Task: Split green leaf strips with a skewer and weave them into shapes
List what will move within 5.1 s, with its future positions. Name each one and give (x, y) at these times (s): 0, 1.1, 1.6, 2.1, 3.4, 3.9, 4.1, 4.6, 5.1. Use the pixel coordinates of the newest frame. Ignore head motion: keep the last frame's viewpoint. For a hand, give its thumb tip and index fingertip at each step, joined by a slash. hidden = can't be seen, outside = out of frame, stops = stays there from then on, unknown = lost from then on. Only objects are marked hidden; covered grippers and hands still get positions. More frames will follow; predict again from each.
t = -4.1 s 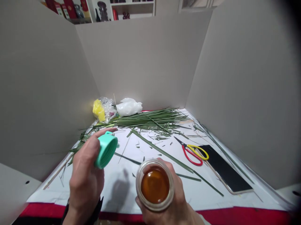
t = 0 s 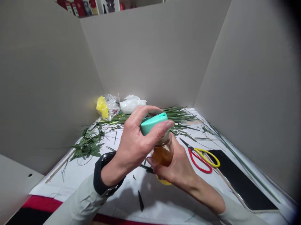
clear bottle of tea: (163, 153) (180, 155) (208, 180) (197, 172) (192, 102) stops
mint green bottle lid: (154, 123) (173, 121) (196, 132) (183, 144) (195, 90) stops
left hand: (173, 119)/(165, 116) (171, 127)/(166, 110) (155, 121)/(158, 113) (169, 158)/(162, 130) unknown
right hand: (148, 157)/(159, 144) (160, 156)/(165, 143) (166, 184)/(164, 167) (155, 185)/(161, 166) (189, 98)/(193, 99) (186, 102)/(196, 101) unknown

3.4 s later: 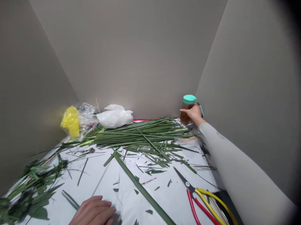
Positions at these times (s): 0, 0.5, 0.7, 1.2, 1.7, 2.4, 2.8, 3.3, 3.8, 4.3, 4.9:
long green leaf strip: hidden hidden hidden outside outside (117, 222) hidden hidden (152, 219) outside outside

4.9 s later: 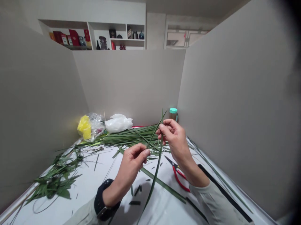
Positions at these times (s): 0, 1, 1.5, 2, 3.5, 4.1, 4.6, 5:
long green leaf strip: (145, 151) (132, 151) (130, 150) (130, 153) (134, 158) (139, 161) (135, 156) (132, 159)
long green leaf strip: (160, 153) (138, 159) (138, 159) (137, 162) (147, 158) (157, 154) (165, 149) (146, 160)
left hand: (152, 150)/(147, 157) (149, 147)/(146, 151) (151, 149)/(142, 152) (150, 147)/(139, 152) (156, 163)/(147, 157) (157, 172)/(148, 169) (151, 150)/(152, 150) (146, 146)/(147, 151)
right hand: (158, 123)/(161, 125) (144, 138)/(146, 137) (143, 140)/(146, 139) (142, 141)/(145, 141) (157, 127)/(157, 125) (178, 119)/(180, 118) (177, 119)/(180, 119) (145, 135)/(147, 138)

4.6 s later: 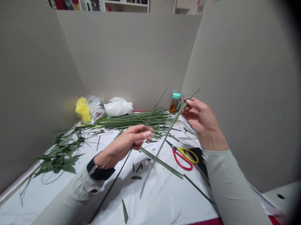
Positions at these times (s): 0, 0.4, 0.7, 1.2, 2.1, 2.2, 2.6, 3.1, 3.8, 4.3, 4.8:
long green leaf strip: (138, 137) (137, 139) (135, 141) (137, 144) (138, 148) (138, 148) (137, 147) (135, 152) (145, 150) (133, 219) (141, 218)
long green leaf strip: (168, 132) (151, 141) (148, 143) (149, 143) (146, 142) (145, 143) (145, 144) (144, 144) (149, 150) (138, 217) (146, 223)
left hand: (154, 132)/(155, 133) (150, 127)/(150, 133) (149, 126)/(148, 136) (149, 129)/(147, 133) (146, 128)/(147, 123) (146, 128)/(147, 124) (144, 128)/(146, 126) (146, 125)/(144, 123) (152, 149)/(148, 161) outside outside
right hand: (184, 101)/(187, 101) (149, 116)/(151, 120) (145, 120)/(146, 121) (150, 114)/(150, 118) (145, 119)/(147, 122) (144, 119)/(147, 122) (143, 121)/(145, 124) (144, 120)/(148, 125) (166, 105)/(163, 111) (173, 149)/(177, 159) (217, 139)/(222, 156)

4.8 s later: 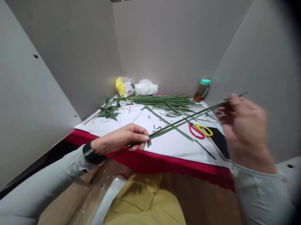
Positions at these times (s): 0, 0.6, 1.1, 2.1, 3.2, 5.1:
red and yellow scissors: (198, 129) (198, 129) (198, 129) (198, 129) (205, 125) (197, 123)
long green leaf strip: (162, 129) (174, 118) (167, 131) (145, 123) hidden hidden
long green leaf strip: (165, 132) (176, 120) (170, 127) (145, 125) hidden hidden
left hand: (151, 140)/(150, 146) (121, 129)/(118, 136) (130, 107)/(136, 106) (153, 101)/(152, 101) (171, 102)/(169, 109) unknown
right hand: (227, 97)/(227, 105) (229, 112)/(232, 112) (208, 147)/(211, 153) (160, 182)/(157, 181) (198, 121)/(197, 118) (190, 123)/(192, 120)

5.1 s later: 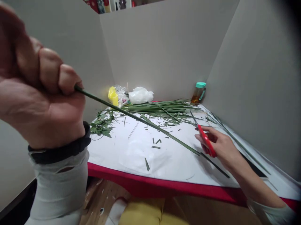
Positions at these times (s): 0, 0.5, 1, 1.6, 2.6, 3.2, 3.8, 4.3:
red and yellow scissors: (202, 134) (194, 140) (191, 140) (194, 142) (194, 145) (190, 148) stops
long green leaf strip: hidden (111, 138) (117, 140) (121, 142) (124, 142) (123, 144) (136, 145) (128, 145)
long green leaf strip: hidden (115, 138) (121, 141) (125, 142) (127, 144) (126, 147) (138, 149) (131, 148)
right hand: (195, 135)/(195, 131) (182, 137)/(186, 131) (176, 137)/(186, 130) (179, 140)/(188, 132) (178, 144)/(183, 134) (177, 150)/(181, 138) unknown

